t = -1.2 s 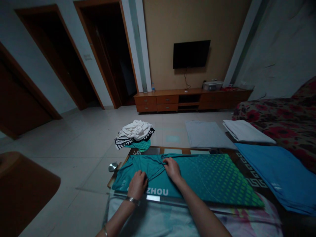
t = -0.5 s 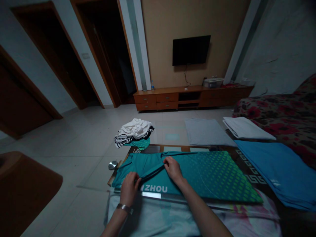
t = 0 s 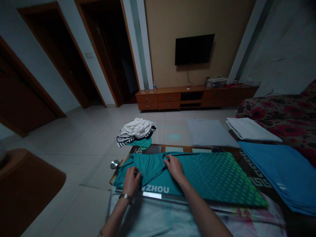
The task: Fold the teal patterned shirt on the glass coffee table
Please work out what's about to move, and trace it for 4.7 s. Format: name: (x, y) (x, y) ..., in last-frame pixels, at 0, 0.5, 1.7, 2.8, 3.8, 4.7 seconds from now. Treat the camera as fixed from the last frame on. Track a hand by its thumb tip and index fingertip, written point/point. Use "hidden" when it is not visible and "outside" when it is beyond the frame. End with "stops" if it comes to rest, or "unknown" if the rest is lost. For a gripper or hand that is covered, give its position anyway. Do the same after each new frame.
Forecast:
teal patterned shirt: (190, 177) (190, 177) (190, 177) (189, 176) (182, 173) (177, 172)
left hand: (140, 172)/(139, 172) (136, 152)/(129, 152) (146, 172)/(146, 164) (146, 165)/(142, 157) (168, 170)/(167, 160) (170, 159)/(169, 152)
right hand: (166, 161)/(166, 159) (162, 162)/(163, 160) (161, 159)/(159, 154) (165, 162)/(165, 159) (166, 154)/(164, 153) (176, 159)/(175, 153)

